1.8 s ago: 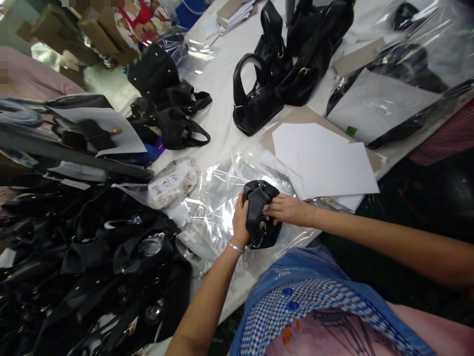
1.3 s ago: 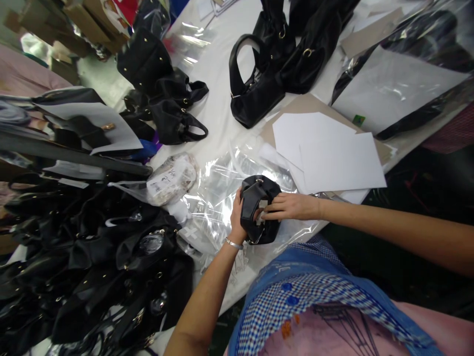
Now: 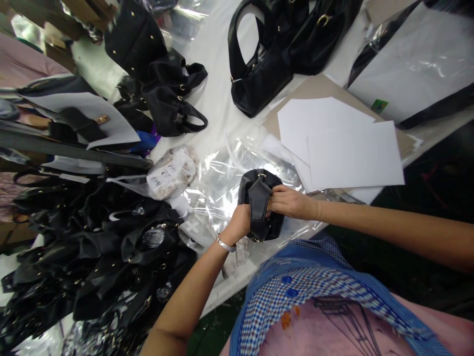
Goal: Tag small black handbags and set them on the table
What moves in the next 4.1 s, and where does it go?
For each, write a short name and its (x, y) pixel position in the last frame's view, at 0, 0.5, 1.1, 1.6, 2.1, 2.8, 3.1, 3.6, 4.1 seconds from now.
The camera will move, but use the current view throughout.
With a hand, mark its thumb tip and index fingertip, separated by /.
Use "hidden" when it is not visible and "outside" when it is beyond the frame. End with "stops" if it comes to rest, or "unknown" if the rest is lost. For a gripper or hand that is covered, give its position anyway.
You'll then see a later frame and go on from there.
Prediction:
left hand: (268, 214)/(267, 213) (263, 210)/(265, 214) (252, 201)/(246, 196) (252, 208)/(250, 203) (256, 213)/(254, 208) (252, 208)/(248, 205) stops
right hand: (273, 209)/(266, 211) (272, 215)/(263, 206) (260, 207)/(261, 203) (260, 200)/(258, 200) (257, 200)/(256, 200) (272, 208)/(260, 206) (276, 205)/(266, 203) (265, 204)/(265, 201) (264, 204)/(265, 204)

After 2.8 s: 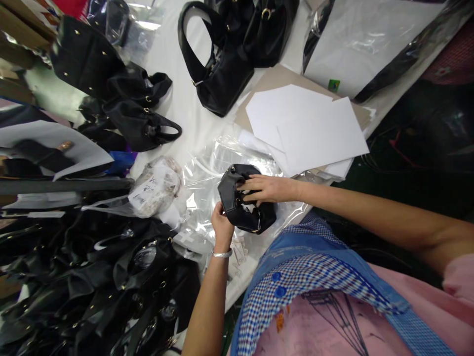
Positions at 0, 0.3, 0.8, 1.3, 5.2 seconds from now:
small black handbag: (247, 199) (248, 197) (247, 195) (247, 195) (218, 204)
left hand: (237, 205)/(233, 202) (238, 203)/(233, 200) (240, 200)/(237, 198) (238, 202)/(235, 200) (215, 182)/(213, 171)

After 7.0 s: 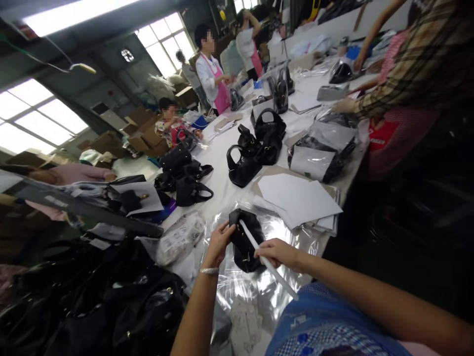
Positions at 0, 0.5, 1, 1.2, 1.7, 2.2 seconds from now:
white paper strip: (263, 257) (247, 229) (251, 236) (250, 232) (244, 224) (243, 222)
right hand: (257, 251)/(258, 259) (242, 224)/(244, 226) (239, 222)/(240, 225) (239, 222)/(239, 223) (252, 235)/(247, 234) (253, 239)/(250, 242)

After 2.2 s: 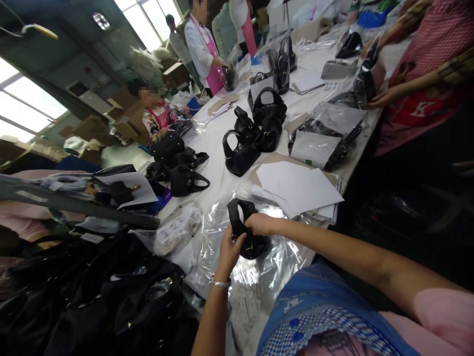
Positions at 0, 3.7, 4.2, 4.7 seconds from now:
small black handbag: (248, 229) hidden (225, 136) (225, 136)
small black handbag: (186, 181) (182, 183) (197, 187) (224, 195)
left hand: (245, 233)/(240, 223) (203, 181)/(201, 183) unknown

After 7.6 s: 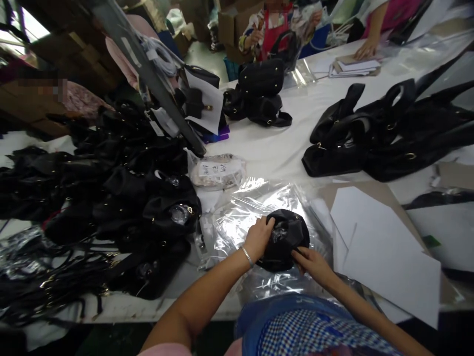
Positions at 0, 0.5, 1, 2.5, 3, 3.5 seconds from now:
small black handbag: (283, 240) (280, 239) (287, 244) (290, 238) (300, 251) (292, 250)
left hand: (269, 230)/(275, 221) (267, 227)/(269, 222) (284, 242)/(286, 236) (295, 218)/(295, 208) (312, 263)/(306, 246) (247, 251)/(246, 240)
right hand: (290, 250)/(298, 263) (291, 248)/(298, 261) (291, 247)/(288, 246) unknown

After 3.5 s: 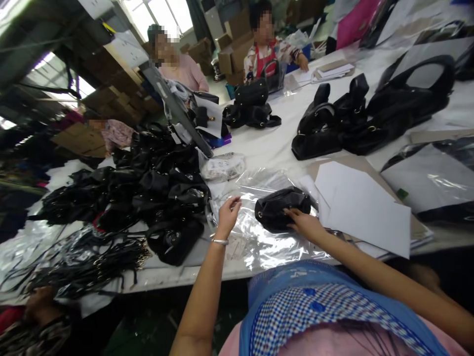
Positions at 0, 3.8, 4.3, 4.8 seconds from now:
small black handbag: (282, 210) hidden (281, 223) (301, 204)

